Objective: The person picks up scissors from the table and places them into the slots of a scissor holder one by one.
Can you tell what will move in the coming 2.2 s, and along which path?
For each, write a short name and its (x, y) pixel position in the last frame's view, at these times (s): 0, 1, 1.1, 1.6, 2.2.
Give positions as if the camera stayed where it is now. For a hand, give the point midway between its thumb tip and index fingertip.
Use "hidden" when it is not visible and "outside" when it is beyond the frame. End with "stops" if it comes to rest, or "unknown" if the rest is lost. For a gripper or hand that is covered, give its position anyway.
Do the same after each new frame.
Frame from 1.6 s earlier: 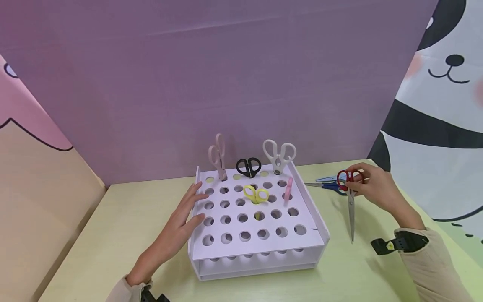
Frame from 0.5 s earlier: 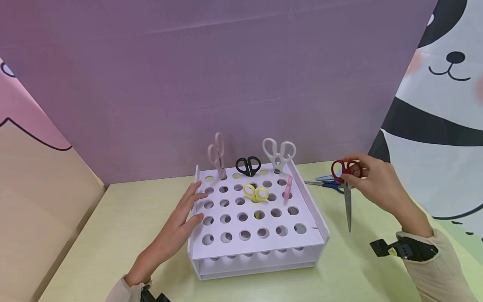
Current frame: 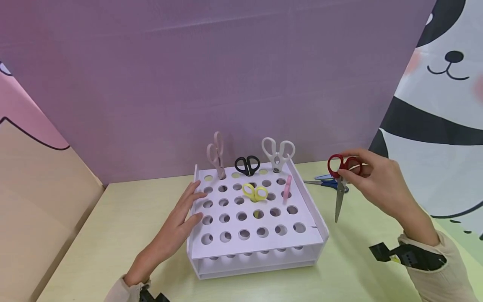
red-handled scissors: (342, 180) (349, 155) (348, 154) (326, 151) (282, 154)
right hand: (345, 165) (365, 142) (366, 140) (342, 135) (296, 141)

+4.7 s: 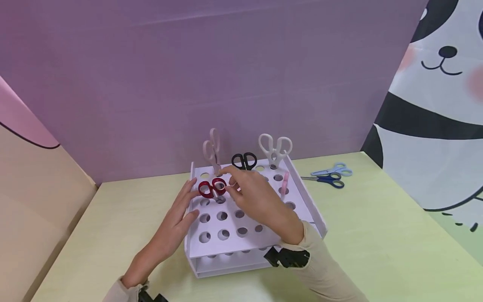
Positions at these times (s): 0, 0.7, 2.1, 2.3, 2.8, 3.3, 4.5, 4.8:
right hand: (234, 180) (265, 168) (329, 143) (330, 149) (332, 169) (334, 181) (338, 187) (336, 184)

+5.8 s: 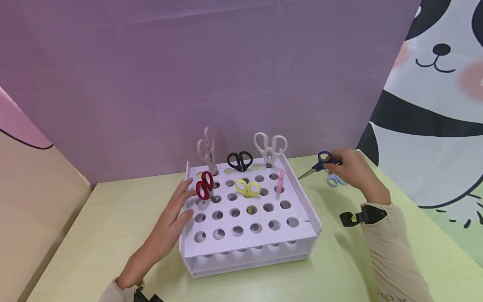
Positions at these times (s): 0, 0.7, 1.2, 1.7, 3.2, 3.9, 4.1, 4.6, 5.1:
dark blue-handled scissors: (319, 166) (315, 171) (319, 163) (320, 171) (294, 207) (291, 211) stops
right hand: (331, 167) (325, 168) (330, 160) (335, 163) (302, 201) (304, 198) (315, 179) (331, 163) (339, 164)

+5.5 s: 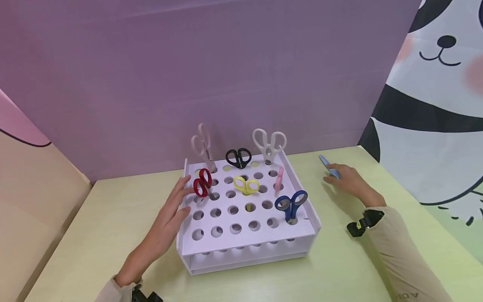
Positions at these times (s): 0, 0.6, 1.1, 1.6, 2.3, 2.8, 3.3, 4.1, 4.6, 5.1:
light blue scissors: (331, 169) (330, 176) (333, 178) (336, 181) (338, 175) (338, 170) (337, 166) (332, 161) (330, 159) (324, 164)
right hand: (330, 172) (341, 176) (345, 179) (344, 184) (346, 179) (345, 173) (343, 170) (339, 164) (337, 163) (333, 165)

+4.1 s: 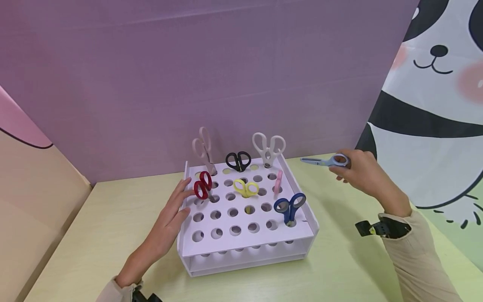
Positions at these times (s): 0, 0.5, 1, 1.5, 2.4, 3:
light blue scissors: (329, 163) (325, 160) (318, 162) (299, 174) (225, 218) (208, 231)
right hand: (337, 167) (335, 166) (330, 168) (314, 179) (234, 208) (222, 228)

